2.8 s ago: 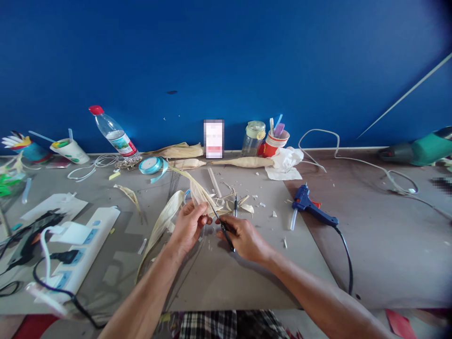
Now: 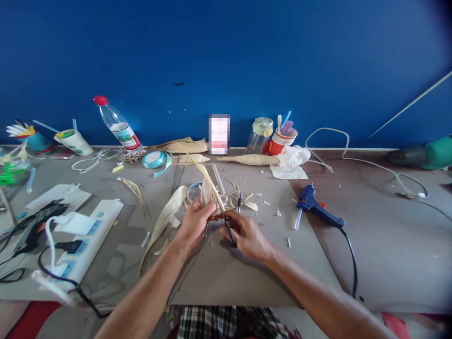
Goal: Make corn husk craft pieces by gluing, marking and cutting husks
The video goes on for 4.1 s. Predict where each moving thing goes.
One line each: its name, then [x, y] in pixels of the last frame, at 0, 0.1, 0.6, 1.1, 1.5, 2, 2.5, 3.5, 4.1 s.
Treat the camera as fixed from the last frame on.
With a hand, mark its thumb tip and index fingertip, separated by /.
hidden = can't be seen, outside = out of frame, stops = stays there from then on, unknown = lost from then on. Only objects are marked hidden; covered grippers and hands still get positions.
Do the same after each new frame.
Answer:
left hand: [219, 203]/[219, 201] [219, 203]/[219, 201] [218, 205]/[218, 204] [220, 205]/[219, 203] [220, 205]/[220, 203] [220, 205]/[219, 203] [216, 202]/[214, 204] [213, 199]/[210, 201] [205, 195]/[205, 202]

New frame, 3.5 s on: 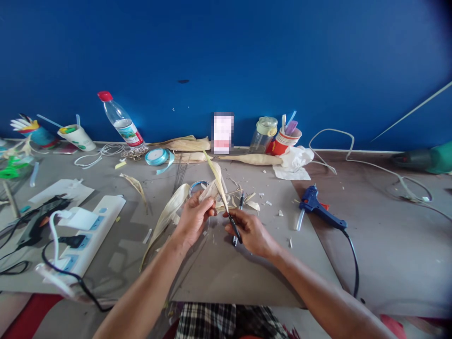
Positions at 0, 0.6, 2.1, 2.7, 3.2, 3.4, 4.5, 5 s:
black-handled scissors: [231, 219] [231, 221] [246, 218] stops
long pale corn husk: [215, 183] [211, 181] [224, 189] [222, 191] stops
right hand: [227, 227]/[223, 221] [223, 231]/[222, 222] [254, 228]/[240, 229] [251, 228]/[240, 228] [245, 230]/[237, 227] [244, 231]/[236, 227] [254, 232]/[239, 230] [248, 230]/[239, 230]

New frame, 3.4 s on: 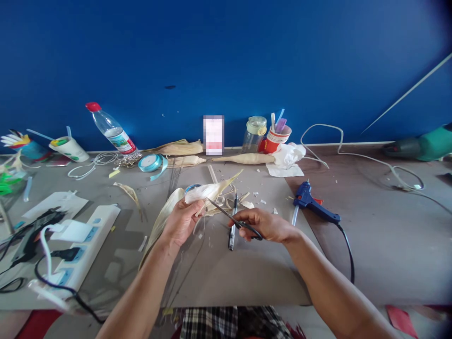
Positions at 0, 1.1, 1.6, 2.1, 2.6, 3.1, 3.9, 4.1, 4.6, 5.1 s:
long pale corn husk: [210, 192] [211, 193] [211, 195] [211, 197] [212, 201] [212, 201] [211, 202] [210, 201] [204, 201] [201, 199]
right hand: [236, 233]/[230, 229] [245, 233]/[232, 232] [239, 231]/[232, 232] [238, 232]/[230, 231] [235, 235]/[228, 232] stops

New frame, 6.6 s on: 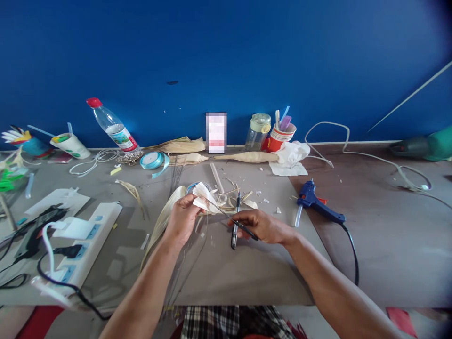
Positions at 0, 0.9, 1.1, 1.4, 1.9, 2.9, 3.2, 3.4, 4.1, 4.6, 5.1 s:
long pale corn husk: [204, 197] [205, 198] [206, 198] [206, 198] [206, 200] [208, 201] [208, 201] [208, 200] [209, 201] [211, 203] [212, 206]

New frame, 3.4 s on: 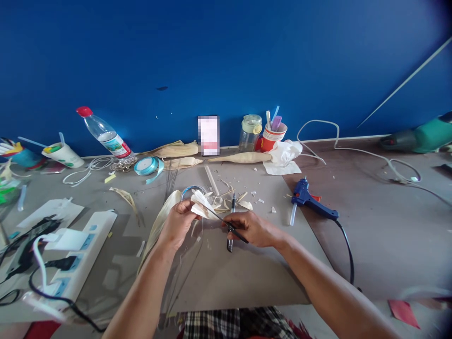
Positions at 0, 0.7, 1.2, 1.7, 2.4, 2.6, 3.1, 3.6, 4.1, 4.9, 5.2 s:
black-handled scissors: [227, 224] [226, 224] [227, 224] [227, 225] [227, 225] [227, 224] [227, 221] [228, 218] [232, 212] [243, 199] [237, 204]
long pale corn husk: [202, 204] [203, 205] [205, 207] [206, 210] [208, 211] [208, 211] [208, 211] [206, 215] [206, 215] hidden hidden
small thin corn husk cutout: hidden hidden hidden hidden hidden hidden hidden [190, 197] [183, 195] [223, 211] [226, 215]
left hand: [204, 210]/[203, 211] [201, 204]/[200, 209] [203, 205]/[201, 211] [204, 206]/[203, 209] [205, 207]/[204, 212] [206, 208]/[204, 212] [205, 206]/[204, 209] [194, 199]/[194, 202] [187, 197]/[184, 196] [219, 212]/[213, 213] [226, 217]/[220, 219]
right hand: [227, 236]/[224, 231] [226, 236]/[223, 230] [226, 235]/[223, 231] [226, 237]/[224, 231] [226, 236]/[224, 231] [226, 234]/[223, 230] [225, 234]/[221, 228] [225, 232]/[221, 224] [230, 223]/[224, 217] [231, 212]/[233, 195] [229, 216]/[231, 200]

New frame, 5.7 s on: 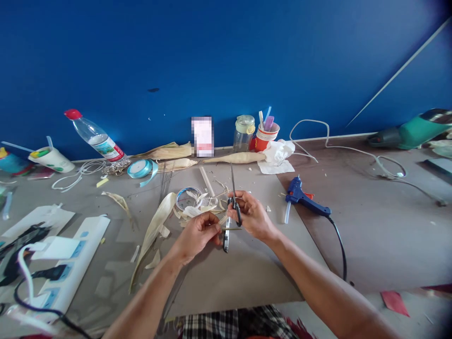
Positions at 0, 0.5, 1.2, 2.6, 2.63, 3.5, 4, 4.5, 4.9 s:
black-handled scissors: [235, 201] [229, 209] [235, 201] [229, 204] [230, 204] [228, 206] [230, 204] [218, 221] [215, 223]
small thin corn husk cutout: [222, 219] [212, 213] [219, 215] [218, 214] [219, 214] [219, 219] [217, 217] [197, 207] [196, 208]
left hand: [225, 224]/[220, 230] [211, 212]/[208, 218] [221, 218]/[217, 225] [218, 216]/[214, 223] [218, 216]/[214, 223] [221, 218]/[218, 225] [217, 217]/[213, 224] [196, 204]/[194, 210] [193, 205]/[191, 207]
right hand: [224, 213]/[229, 198] [221, 221]/[221, 207] [222, 217]/[229, 195] [221, 219]/[230, 204] [221, 219]/[230, 204] [218, 223]/[225, 199] [220, 219]/[228, 203] [220, 233]/[213, 217] [219, 234]/[212, 223]

